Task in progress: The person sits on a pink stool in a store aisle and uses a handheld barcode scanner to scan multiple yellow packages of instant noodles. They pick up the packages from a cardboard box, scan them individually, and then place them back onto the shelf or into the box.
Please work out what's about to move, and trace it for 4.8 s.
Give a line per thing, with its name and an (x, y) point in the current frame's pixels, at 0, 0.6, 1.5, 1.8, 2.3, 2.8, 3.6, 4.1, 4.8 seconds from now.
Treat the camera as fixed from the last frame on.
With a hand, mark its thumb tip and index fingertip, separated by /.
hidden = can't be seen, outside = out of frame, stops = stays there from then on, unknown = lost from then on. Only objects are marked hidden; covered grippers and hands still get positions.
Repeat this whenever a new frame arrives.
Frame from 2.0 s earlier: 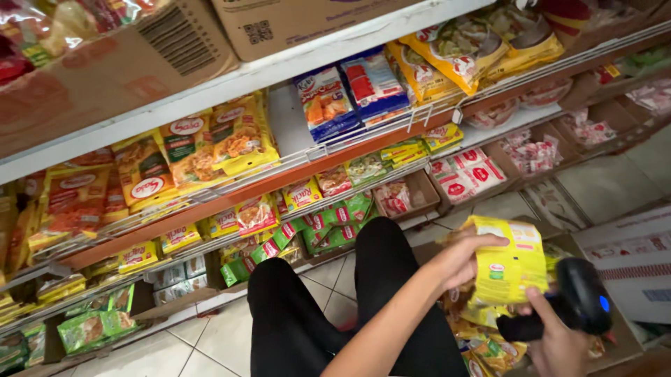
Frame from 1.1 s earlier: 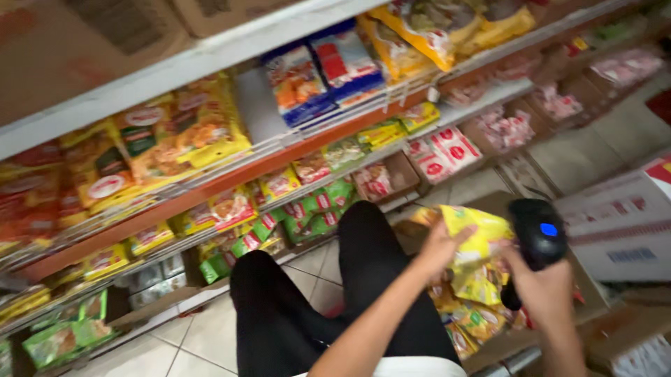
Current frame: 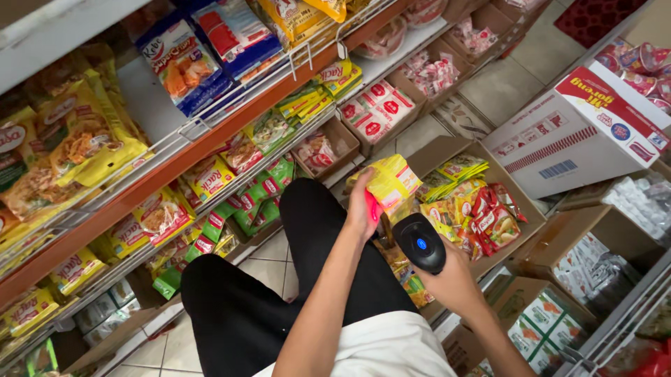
black handheld barcode scanner: (419, 243) (476, 200) (509, 233) (515, 229) (512, 211) (460, 246) (525, 227) (641, 284) (565, 250)
strip of yellow packets: (392, 185) (412, 188) (439, 213) (446, 221) (444, 212) (417, 195) (497, 186) (532, 227) (491, 237)
left hand: (370, 171)/(381, 167) (402, 182)/(398, 163) (415, 170)/(431, 167) (431, 199)/(456, 199) (436, 208)/(446, 197) (399, 184)/(417, 177) (496, 178)/(511, 156) (498, 153)/(513, 161) (432, 195)/(459, 212)
right hand: (414, 262)/(419, 241) (451, 209)/(457, 197) (468, 237)/(482, 224) (471, 228)/(486, 221) (479, 220)/(485, 213) (450, 267)/(453, 238) (503, 229)/(494, 220) (583, 274)/(589, 262) (528, 244)/(536, 239)

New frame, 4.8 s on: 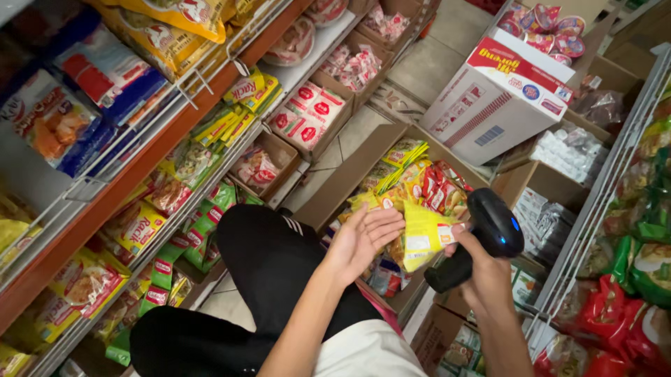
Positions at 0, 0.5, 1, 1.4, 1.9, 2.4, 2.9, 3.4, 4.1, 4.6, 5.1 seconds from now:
black handheld barcode scanner: (489, 230) (456, 224) (413, 268) (426, 255) (457, 203) (462, 211) (461, 206) (450, 186) (406, 251) (418, 253) (452, 226)
strip of yellow packets: (425, 232) (404, 232) (392, 217) (389, 212) (403, 205) (401, 210) (401, 216) (397, 213) (380, 207) (382, 208) (395, 212)
left hand: (364, 204)/(393, 214) (395, 226)/(405, 222) (366, 204)/(384, 202) (355, 198)/(380, 196) (392, 223)/(397, 193) (378, 217)/(389, 187) (355, 195)/(386, 193) (395, 223)/(400, 215) (366, 195)/(376, 195) (366, 196)/(379, 194) (369, 184)/(387, 189)
right hand: (457, 232)/(464, 225) (430, 230)/(434, 223) (402, 286)/(411, 266) (408, 271)/(418, 259) (429, 213)/(436, 198) (432, 223)/(436, 207) (433, 215)/(437, 204) (424, 193)/(430, 186) (394, 267)/(405, 249) (402, 264)/(415, 252) (427, 237)/(429, 221)

